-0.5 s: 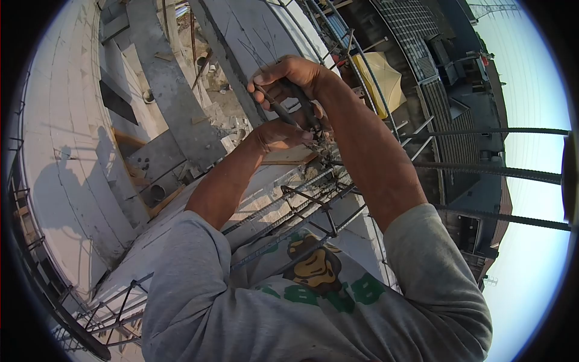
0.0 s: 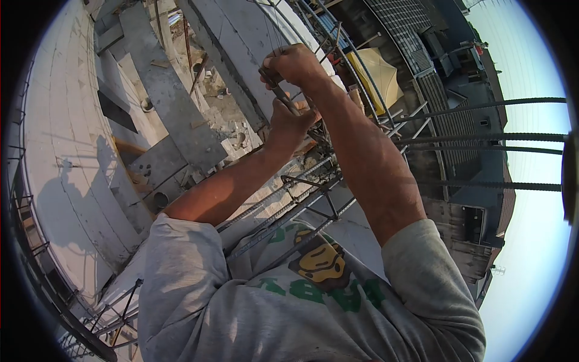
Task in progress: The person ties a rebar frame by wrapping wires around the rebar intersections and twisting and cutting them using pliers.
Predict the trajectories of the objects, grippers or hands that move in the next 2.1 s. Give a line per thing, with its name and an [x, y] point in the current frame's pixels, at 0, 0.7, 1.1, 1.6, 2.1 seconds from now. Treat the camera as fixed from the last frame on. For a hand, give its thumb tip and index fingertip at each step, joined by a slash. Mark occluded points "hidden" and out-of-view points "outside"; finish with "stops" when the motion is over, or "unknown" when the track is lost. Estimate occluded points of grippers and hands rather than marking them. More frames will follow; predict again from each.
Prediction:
dark metal pliers: [294, 107] [300, 100] [303, 99] [306, 96] [308, 105]
left hand: [318, 110]/[295, 103] [320, 101]/[298, 94] [314, 97]/[311, 90] [327, 97]/[332, 95] [318, 107]/[323, 106]
right hand: [265, 61]/[268, 65] [256, 62]/[262, 72] [266, 53]/[283, 56] [275, 54]/[308, 50] [265, 64]/[271, 73]

